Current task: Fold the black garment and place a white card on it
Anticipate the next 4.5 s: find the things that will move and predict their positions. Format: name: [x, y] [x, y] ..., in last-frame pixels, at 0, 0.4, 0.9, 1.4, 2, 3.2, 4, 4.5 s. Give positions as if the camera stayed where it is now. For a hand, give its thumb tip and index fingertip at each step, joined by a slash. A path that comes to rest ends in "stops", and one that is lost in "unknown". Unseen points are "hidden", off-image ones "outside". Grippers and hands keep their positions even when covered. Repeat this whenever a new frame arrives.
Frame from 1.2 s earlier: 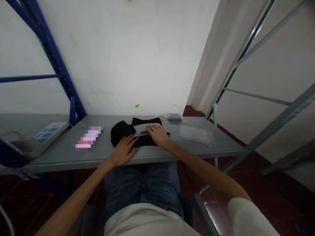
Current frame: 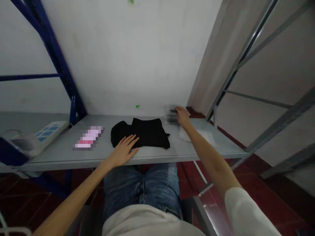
translucent packet with dark contents: [174, 111] [170, 118] [173, 116] stops
left hand: [138, 150]/[139, 139] [138, 150]/[140, 139] [138, 147]/[139, 140] [136, 122]/[135, 118] [135, 119]/[135, 116] [124, 122]/[121, 121] [113, 138]/[121, 136] [116, 143]/[116, 144]
right hand: [179, 114]/[175, 110] [179, 122]/[174, 117] [163, 122]/[159, 119] [159, 124]/[156, 120] [161, 122]/[159, 120] [167, 146]/[164, 142] [169, 144]/[165, 143] [170, 142]/[166, 143]

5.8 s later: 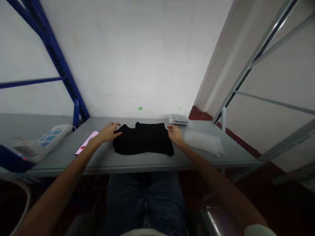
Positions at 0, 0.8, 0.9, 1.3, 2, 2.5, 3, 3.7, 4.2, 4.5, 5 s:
left hand: [124, 131]/[121, 126] [133, 121]/[129, 115] [141, 123]/[138, 116] [150, 125]/[148, 122] [135, 139]/[140, 135] [138, 133]/[143, 129] [160, 140]/[158, 129] [144, 141]/[146, 135] [142, 142]/[146, 140] [142, 143]/[144, 141] [142, 143]/[141, 140]
right hand: [170, 128]/[168, 127] [127, 142]/[137, 131] [130, 144]/[140, 133] [158, 142]/[158, 132] [143, 142]/[148, 134] [141, 141]/[146, 131] [169, 132]/[168, 132] [160, 137]/[160, 131] [152, 136]/[152, 129] [159, 135]/[159, 127] [189, 142]/[187, 142]

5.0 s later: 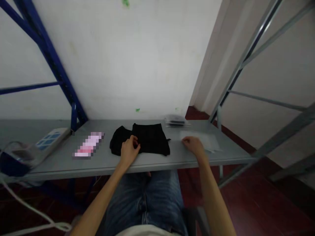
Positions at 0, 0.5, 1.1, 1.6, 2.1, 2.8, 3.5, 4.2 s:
flat white card sleeve: [199, 141] [152, 136] [142, 134] [137, 137] [135, 138] [148, 133] [146, 134] [145, 138]
left hand: [139, 144]/[138, 141] [140, 147]/[142, 143] [128, 140]/[127, 137] [137, 146]/[140, 144] [142, 150]/[145, 147] [132, 143]/[134, 141] [137, 145]/[137, 147] [141, 148]/[145, 146]
right hand: [185, 142]/[183, 141] [144, 146]/[139, 144] [161, 138]/[158, 139] [148, 145]/[144, 142] [146, 146]/[145, 147] [167, 133]/[165, 133] [152, 144]/[147, 142] [148, 146]/[150, 144]

